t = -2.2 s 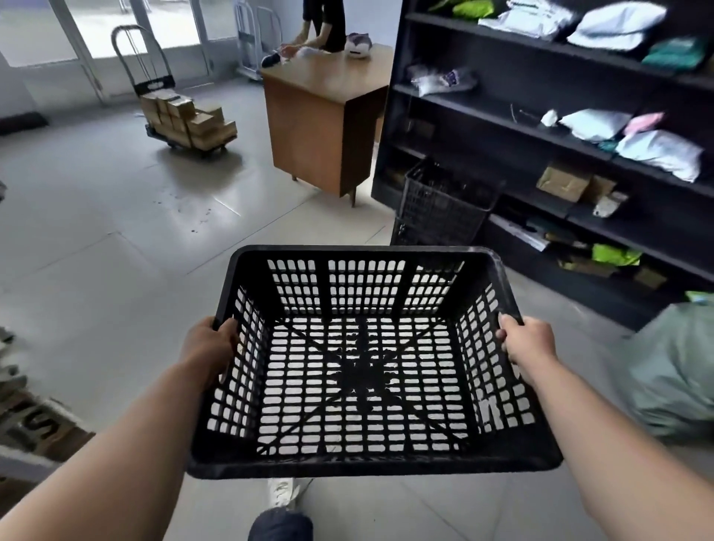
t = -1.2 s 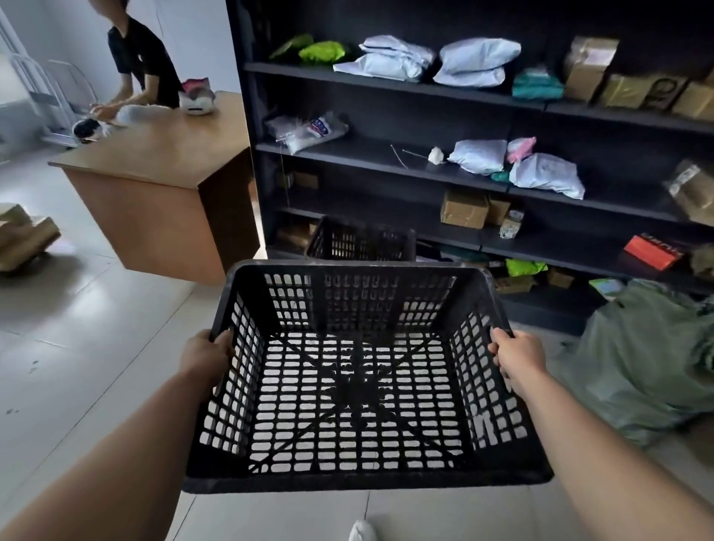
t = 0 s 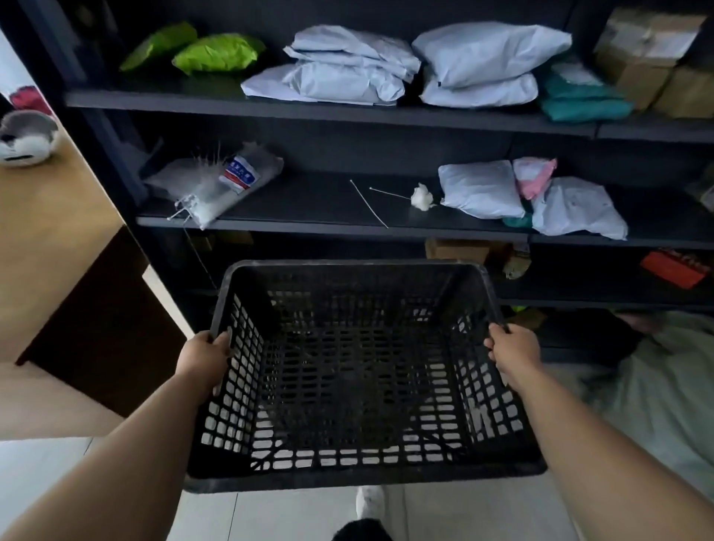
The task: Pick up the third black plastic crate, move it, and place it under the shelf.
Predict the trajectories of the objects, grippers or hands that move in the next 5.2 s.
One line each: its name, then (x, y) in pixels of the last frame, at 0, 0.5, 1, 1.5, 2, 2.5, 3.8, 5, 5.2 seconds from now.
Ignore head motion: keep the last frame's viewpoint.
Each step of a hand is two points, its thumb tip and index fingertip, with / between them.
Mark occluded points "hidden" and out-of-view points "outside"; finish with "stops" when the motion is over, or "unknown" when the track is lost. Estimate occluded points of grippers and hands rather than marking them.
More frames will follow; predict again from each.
black plastic crate: (359, 374) (356, 313) (346, 301) (348, 302) (349, 303) (349, 299) (340, 305) (344, 310) (344, 312)
left hand: (225, 330)/(226, 344) (248, 291)/(248, 303) (252, 284)/(253, 292) (256, 290)/(257, 298) (258, 296)/(256, 302) (281, 316)/(248, 296) (290, 365)/(275, 361) (295, 363)/(285, 367) (295, 366)/(284, 367)
right hand: (494, 325)/(486, 337) (457, 281)/(460, 287) (441, 281)/(437, 289) (439, 286)/(435, 292) (439, 286)/(437, 293) (426, 308)/(449, 285) (406, 364)/(424, 361) (394, 365)/(414, 364) (399, 371)/(414, 362)

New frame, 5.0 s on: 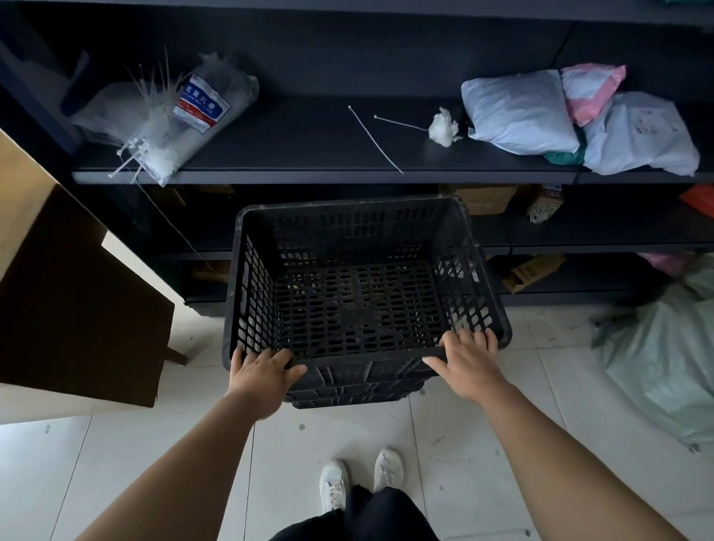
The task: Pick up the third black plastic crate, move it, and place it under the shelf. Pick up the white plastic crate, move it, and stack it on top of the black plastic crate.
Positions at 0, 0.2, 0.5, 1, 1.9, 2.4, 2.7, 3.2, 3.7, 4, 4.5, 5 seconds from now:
black plastic crate: (359, 294) (360, 296) (362, 296) (360, 301) (515, 315) hidden hidden hidden hidden hidden hidden hidden
left hand: (302, 361)/(290, 362) (302, 365)/(288, 361) (304, 365)/(294, 355) (320, 338)/(320, 347) outside unknown
right hand: (423, 355)/(445, 349) (428, 360)/(444, 346) (431, 368)/(434, 341) (442, 341)/(440, 335) outside unknown

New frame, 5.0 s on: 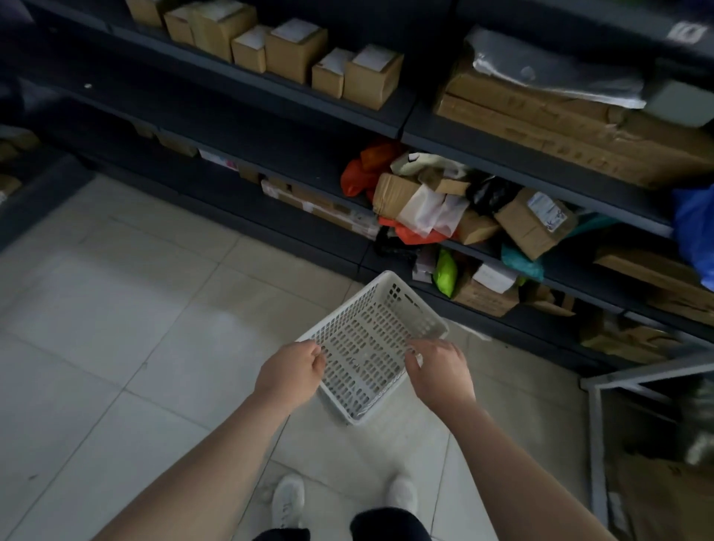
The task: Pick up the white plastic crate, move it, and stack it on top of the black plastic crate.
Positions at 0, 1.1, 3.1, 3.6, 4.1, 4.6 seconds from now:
white plastic crate: (368, 346) (373, 348) (359, 349) (326, 355) outside hidden
left hand: (319, 350)/(315, 359) (329, 372)/(312, 379) (280, 380)/(296, 392) (222, 516)/(255, 500) outside unknown
right hand: (409, 353)/(407, 342) (385, 334)/(382, 330) (419, 278)/(422, 287) (394, 232)/(393, 239) (240, 321)/(261, 335) outside

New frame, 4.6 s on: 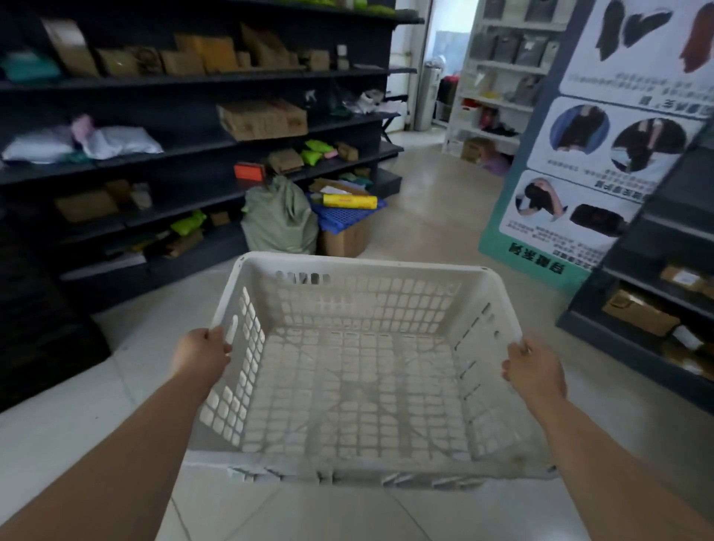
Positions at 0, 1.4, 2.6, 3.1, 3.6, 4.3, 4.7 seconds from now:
white plastic crate: (363, 374) outside outside outside outside outside outside
left hand: (216, 328)/(230, 346) outside outside outside outside outside outside
right hand: (513, 347)/(507, 360) (85, 168)/(81, 175) outside outside outside outside outside

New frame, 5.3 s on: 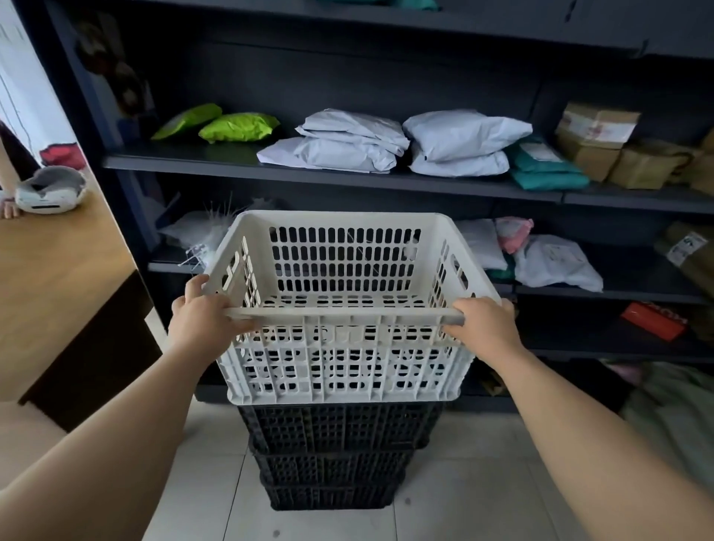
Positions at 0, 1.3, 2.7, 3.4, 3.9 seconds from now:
white plastic crate: (348, 306) (337, 303) stops
left hand: (264, 322)/(239, 318) (259, 320)/(235, 324) (272, 294)/(232, 264) (281, 314)/(259, 314) (281, 310)/(254, 321)
right hand: (445, 325)/(462, 328) (447, 332)/(454, 331) (444, 296)/(463, 285) (400, 312)/(422, 313) (396, 311)/(425, 317)

